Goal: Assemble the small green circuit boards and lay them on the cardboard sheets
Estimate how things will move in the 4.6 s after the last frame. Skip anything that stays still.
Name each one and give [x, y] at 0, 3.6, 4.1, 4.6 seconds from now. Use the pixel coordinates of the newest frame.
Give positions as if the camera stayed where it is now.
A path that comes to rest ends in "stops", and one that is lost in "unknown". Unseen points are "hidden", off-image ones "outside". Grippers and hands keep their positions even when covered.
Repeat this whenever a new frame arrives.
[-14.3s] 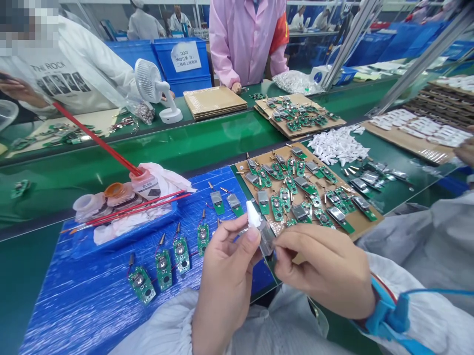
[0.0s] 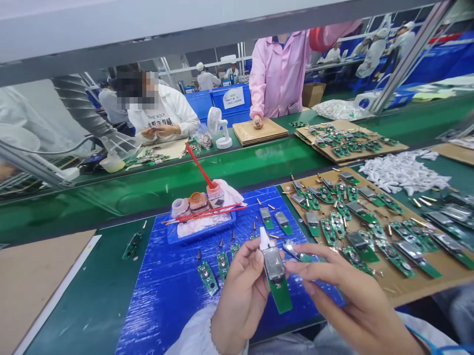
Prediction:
green circuit board with display and white tip: [275, 270] hidden hidden [294, 267]

